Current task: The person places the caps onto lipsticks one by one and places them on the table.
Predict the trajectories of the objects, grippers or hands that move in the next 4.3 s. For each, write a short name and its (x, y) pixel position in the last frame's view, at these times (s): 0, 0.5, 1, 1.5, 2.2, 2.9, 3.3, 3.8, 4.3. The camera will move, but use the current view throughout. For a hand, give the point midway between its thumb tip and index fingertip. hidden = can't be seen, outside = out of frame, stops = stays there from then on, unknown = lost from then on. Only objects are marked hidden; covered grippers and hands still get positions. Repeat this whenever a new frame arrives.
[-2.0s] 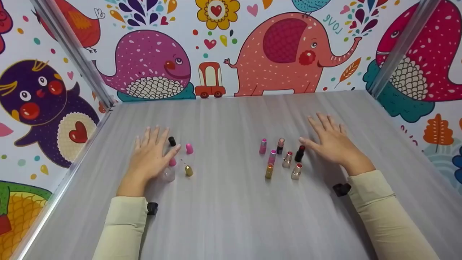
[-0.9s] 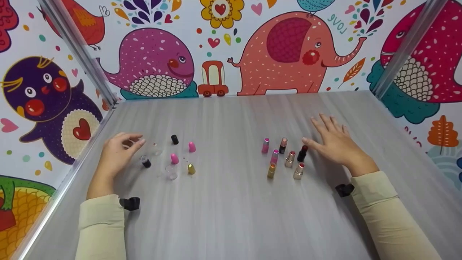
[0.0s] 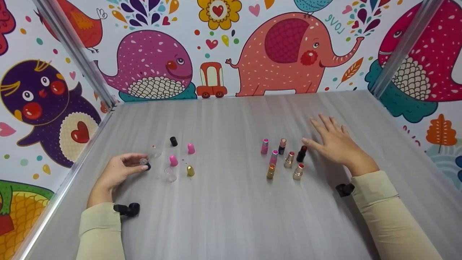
right hand: (306, 133) (306, 132) (310, 133) (310, 148) (301, 158) (300, 160) (301, 161) (305, 160) (306, 158)

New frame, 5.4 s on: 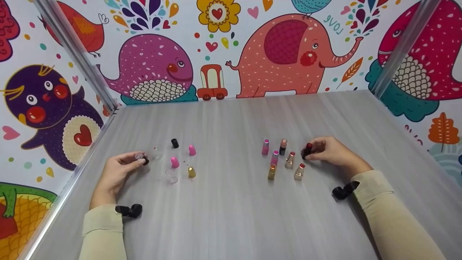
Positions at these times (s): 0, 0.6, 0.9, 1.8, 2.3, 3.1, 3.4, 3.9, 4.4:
black lipstick cap with clear top: (142, 158) (143, 151) (151, 145) (179, 135) (192, 136) (195, 136) (196, 137) (197, 137) (201, 138)
red lipstick in black tube: (307, 151) (307, 151) (307, 151) (307, 151) (307, 151) (311, 141) (312, 136) (306, 135) (299, 136)
left hand: (145, 162) (147, 153) (153, 146) (180, 137) (194, 137) (197, 137) (197, 137) (198, 138) (202, 138)
right hand: (305, 158) (305, 158) (304, 158) (305, 159) (305, 158) (309, 148) (309, 143) (306, 143) (298, 144)

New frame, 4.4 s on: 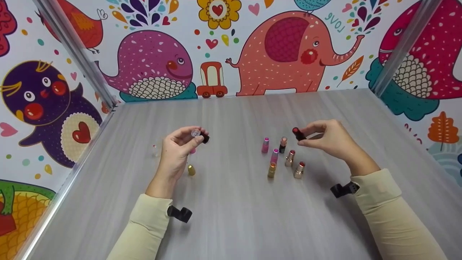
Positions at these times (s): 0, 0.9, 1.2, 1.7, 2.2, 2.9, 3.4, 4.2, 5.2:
black lipstick cap with clear top: (201, 136) (211, 140) (214, 141) (223, 146) (229, 149) (231, 150) (234, 152) (236, 153) (238, 154)
red lipstick in black tube: (299, 134) (281, 146) (278, 149) (265, 156) (257, 157) (249, 157) stops
left hand: (202, 136) (213, 140) (216, 142) (225, 147) (232, 151) (234, 153) (236, 155) (238, 156) (240, 158)
right hand: (298, 143) (282, 153) (278, 156) (265, 164) (257, 165) (249, 165) (244, 164) stops

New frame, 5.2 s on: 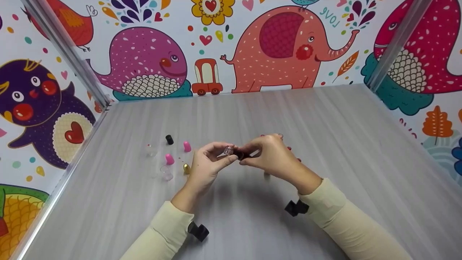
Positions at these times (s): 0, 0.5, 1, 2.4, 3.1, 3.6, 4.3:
black lipstick cap with clear top: (233, 152) (234, 152) (233, 151) (215, 137) (185, 119) (176, 109) (173, 105)
red lipstick in black tube: (243, 155) (243, 155) (243, 153) (228, 143) (200, 124) (188, 114) (183, 111)
left hand: (236, 156) (237, 157) (236, 155) (217, 139) (186, 120) (175, 108) (173, 104)
right hand: (239, 161) (239, 161) (236, 159) (244, 152) (274, 133) (295, 140) (298, 170)

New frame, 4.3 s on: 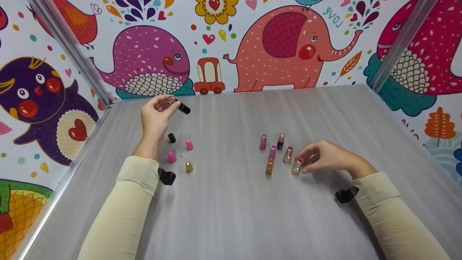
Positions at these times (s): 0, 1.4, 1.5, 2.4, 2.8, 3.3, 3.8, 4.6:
black lipstick cap with clear top: (176, 103) (182, 114) (181, 116) (179, 120) stops
red lipstick in black tube: (186, 110) (184, 122) (184, 124) (181, 128) stops
left hand: (176, 103) (182, 115) (181, 118) (178, 122) (180, 122) (172, 107) (161, 106) (149, 133)

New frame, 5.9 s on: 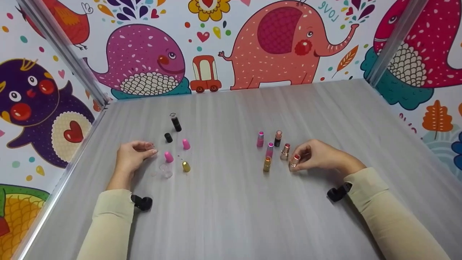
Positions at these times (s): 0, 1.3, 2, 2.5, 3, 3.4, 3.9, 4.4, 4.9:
red lipstick in rose-gold tube: (295, 162) (297, 160) (303, 151) (301, 145) (297, 139) (291, 142) (281, 146) (273, 148) (266, 151)
clear lipstick cap: (154, 149) (151, 151) (144, 140) (153, 132) (167, 128) (178, 129) (189, 131) (198, 133) (216, 140)
left hand: (154, 151) (152, 153) (146, 141) (153, 133) (167, 129) (178, 129) (188, 130) (196, 132) (214, 142)
right hand: (293, 171) (296, 169) (302, 160) (299, 152) (297, 147) (291, 150) (281, 153) (274, 156) (267, 159)

